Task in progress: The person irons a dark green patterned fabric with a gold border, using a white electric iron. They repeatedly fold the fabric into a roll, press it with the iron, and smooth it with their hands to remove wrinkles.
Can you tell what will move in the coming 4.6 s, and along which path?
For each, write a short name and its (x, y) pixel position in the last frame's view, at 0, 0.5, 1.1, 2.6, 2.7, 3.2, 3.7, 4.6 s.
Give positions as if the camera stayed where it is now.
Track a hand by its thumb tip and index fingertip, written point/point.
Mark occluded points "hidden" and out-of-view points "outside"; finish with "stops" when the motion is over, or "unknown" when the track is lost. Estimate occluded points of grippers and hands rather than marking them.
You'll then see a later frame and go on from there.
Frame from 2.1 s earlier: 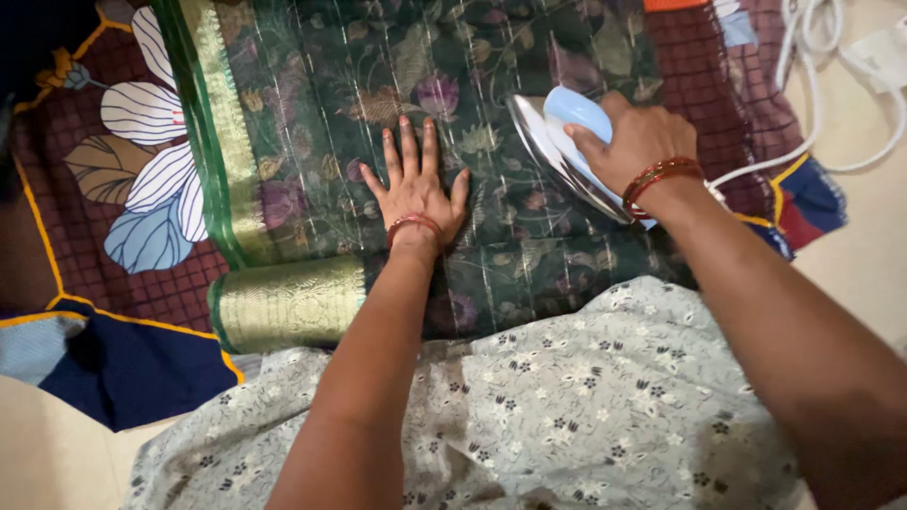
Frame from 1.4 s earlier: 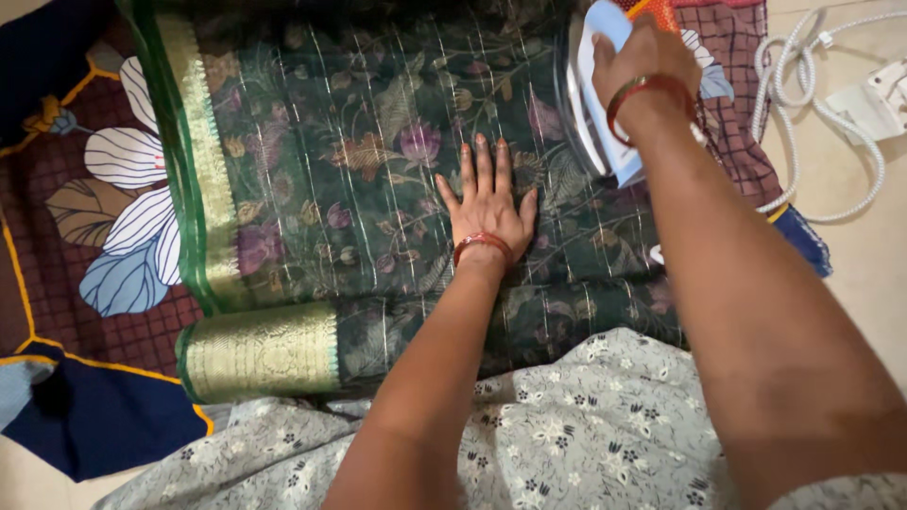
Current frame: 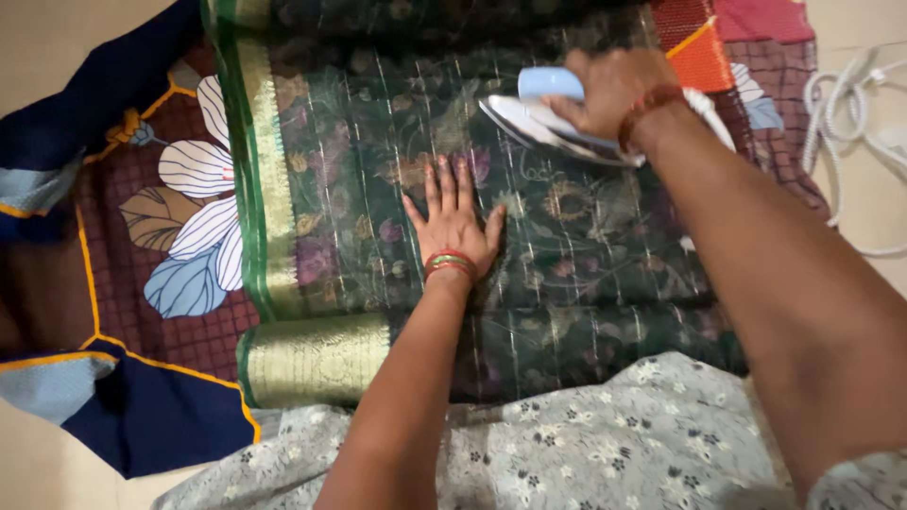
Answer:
white and light blue electric iron: (570, 120) (544, 70) (509, 215) (413, 121) (408, 136) (390, 245) (374, 272) (311, 163)
left hand: (499, 208)/(456, 160) (499, 208)/(455, 161) (432, 221)/(406, 184) (389, 241)/(364, 201) (386, 243)/(357, 203) (341, 234)/(307, 197) (280, 229)/(237, 201) (307, 255)/(253, 225)
right hand: (549, 101)/(583, 72) (510, 12)/(545, 8) (488, 186)/(518, 170) (385, 73)/(419, 73) (380, 92)/(414, 88) (364, 223)/(395, 206) (352, 278)/(376, 248) (272, 136)/(307, 117)

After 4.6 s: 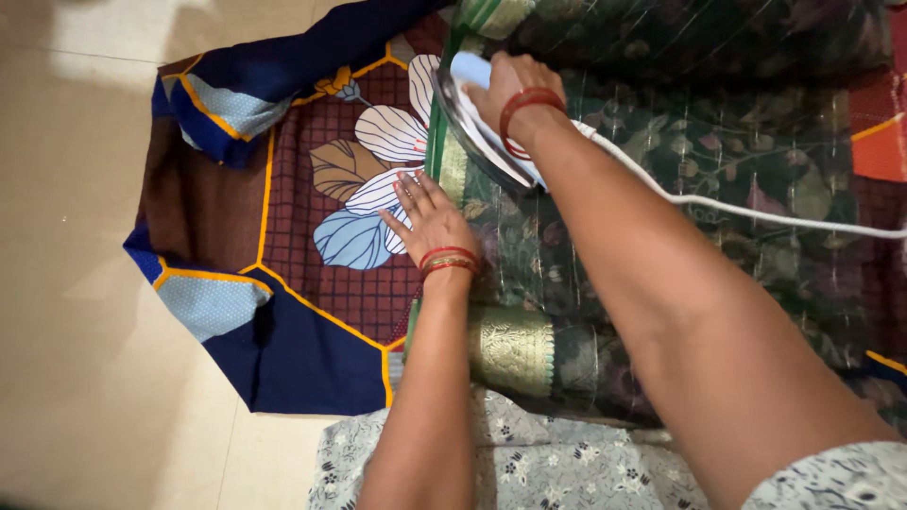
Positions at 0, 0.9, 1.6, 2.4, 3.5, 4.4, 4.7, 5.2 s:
white and light blue electric iron: (489, 120) (527, 99) (682, 145) (748, 142) (822, 168) (883, 150) (886, 160) outside
left hand: (451, 210)/(413, 168) (504, 212)/(464, 176) (506, 205)/(474, 163) (648, 206)/(627, 159) (653, 201)/(635, 154) (714, 218)/(691, 166) stops
right hand: (467, 86)/(499, 75) (507, 61)/(540, 56) (662, 95)/(699, 98) (728, 92)/(766, 99) (807, 122)/(850, 131) (864, 101)/outside (866, 116)/outside (901, 136)/outside

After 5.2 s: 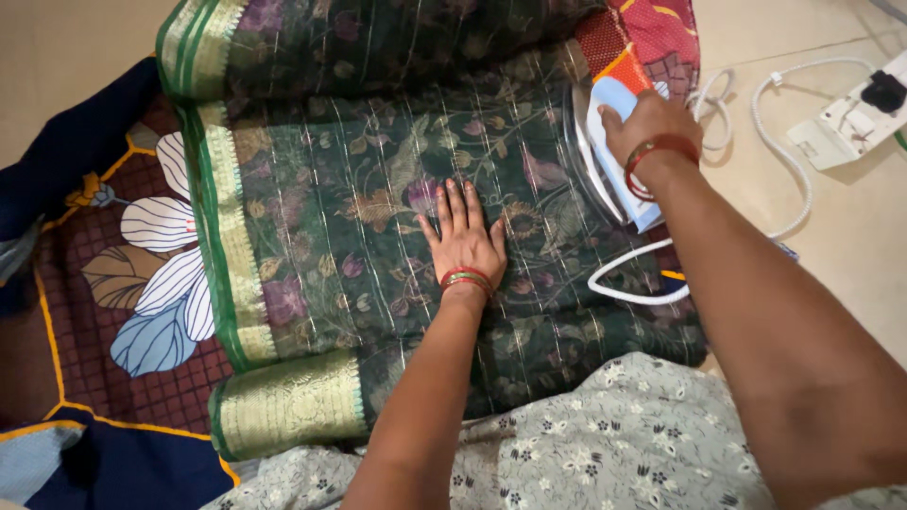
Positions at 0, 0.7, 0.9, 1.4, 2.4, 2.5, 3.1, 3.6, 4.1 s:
white and light blue electric iron: (621, 153) (618, 200) (643, 191) (665, 102) stops
dark green floral fabric with gold border: (422, 213) (422, 213) (422, 213) (422, 213) (422, 213) (422, 213) (421, 224) (416, 220) (418, 235)
left hand: (498, 221)/(463, 183) (492, 221)/(458, 184) (492, 221)/(458, 183) (497, 222)/(461, 183) (489, 228)/(462, 187) (491, 227)/(461, 187) (325, 218)/(296, 193) (320, 222)/(305, 206) (434, 298)/(398, 291)
right hand: (603, 113)/(641, 114) (604, 164)/(644, 163) (625, 150)/(667, 153) (651, 60)/(700, 48) (489, 214)/(487, 168) (490, 213)/(490, 167) (546, 174)/(583, 133) (547, 167)/(589, 138) (480, 273)/(490, 248)

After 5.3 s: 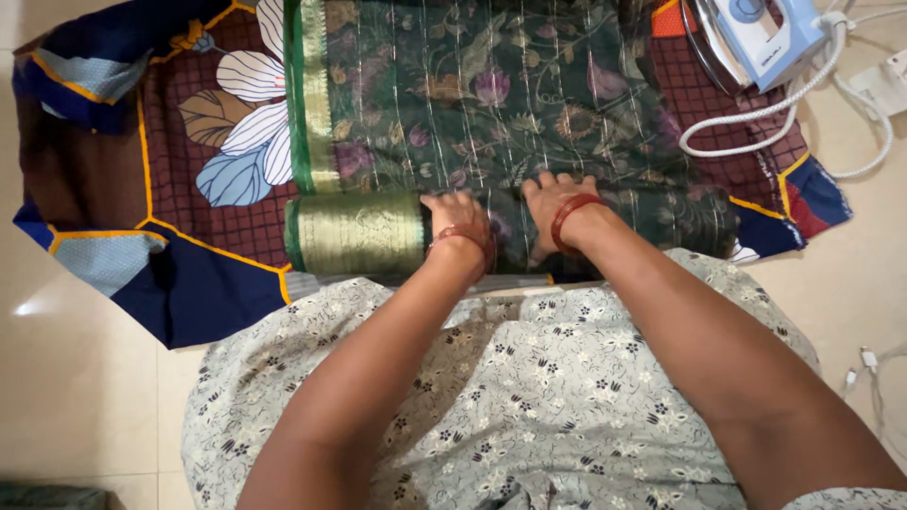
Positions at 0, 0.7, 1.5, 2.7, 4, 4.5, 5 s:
dark green floral fabric with gold border: (496, 135) (492, 126) (495, 108) (506, 129) (511, 120) (513, 110) (530, 134)
left hand: (480, 239)/(469, 204) (464, 225)/(455, 200) (445, 153)/(443, 131) (421, 210)/(417, 206) (380, 159)/(338, 142) (438, 189)/(434, 157) (432, 238)/(427, 227)
right hand: (536, 263)/(532, 192) (711, 130)/(764, 97) (586, 144)/(597, 108) (603, 190)/(594, 179) (572, 232)/(569, 143) (597, 174)/(579, 141) (610, 199)/(616, 196)

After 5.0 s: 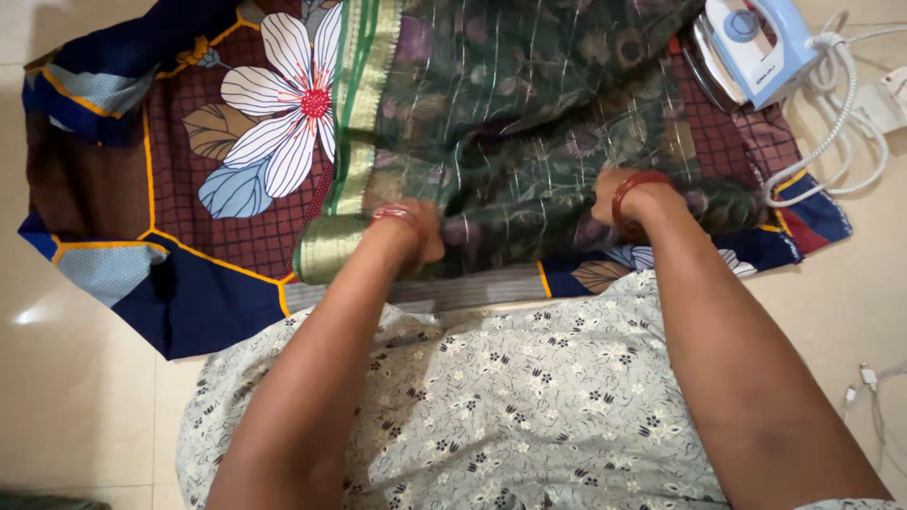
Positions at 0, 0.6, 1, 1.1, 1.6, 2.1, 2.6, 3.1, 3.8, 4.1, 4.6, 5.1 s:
dark green floral fabric with gold border: (524, 142) (522, 138) (524, 140) (519, 142) (525, 145) (529, 132) (544, 122) (528, 130) (508, 129) (509, 126) (506, 118) (490, 135)
left hand: (428, 246)/(424, 234) (454, 230)/(434, 199) (442, 249)/(433, 233) (442, 231)/(434, 227) (479, 236)/(449, 198) (487, 238)/(444, 187) (411, 28)/outside (319, 15)/(317, 3) (299, 95)/(278, 97) (321, 72)/(290, 32) (467, 125)/(432, 80) (472, 132)/(438, 85)
right hand: (606, 206)/(613, 202) (620, 214)/(621, 207) (618, 230)/(627, 217) (614, 218)/(621, 206) (540, 190)/(563, 177) (488, 158)/(521, 115) (491, 173)/(525, 134) (492, 169)/(528, 107) (493, 163)/(525, 101) (494, 161)/(524, 100) (496, 147)/(525, 91) outside

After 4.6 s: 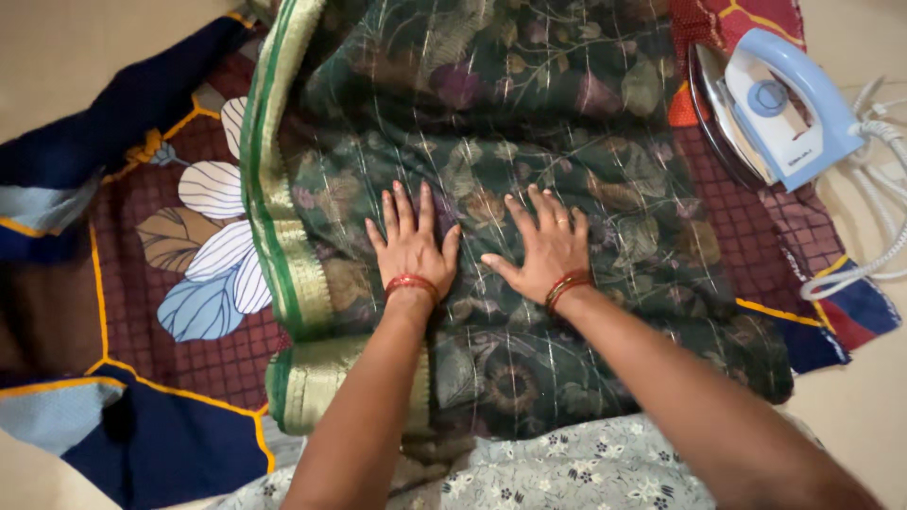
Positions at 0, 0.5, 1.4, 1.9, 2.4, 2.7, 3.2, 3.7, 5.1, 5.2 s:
dark green floral fabric with gold border: (496, 220) (479, 223) (484, 218) (487, 218) (507, 228) (507, 228) (494, 221) (490, 223) (471, 222) (471, 218)
left hand: (454, 227)/(415, 183) (460, 235)/(421, 188) (460, 232)/(422, 182) (457, 231)/(416, 182) (483, 319)/(467, 263) (351, 264)/(289, 231) (415, 221)/(387, 170) (503, 231)/(479, 189) (520, 239)/(485, 191) (518, 237)/(484, 189)
right hand: (487, 252)/(514, 191) (605, 34)/(618, 29) (495, 170)/(498, 123) (483, 234)/(491, 181) (505, 239)/(519, 183) (507, 241)/(520, 185) (502, 244)/(516, 189) (511, 235)/(515, 183) (538, 134)/(548, 92) (539, 160)/(549, 115)

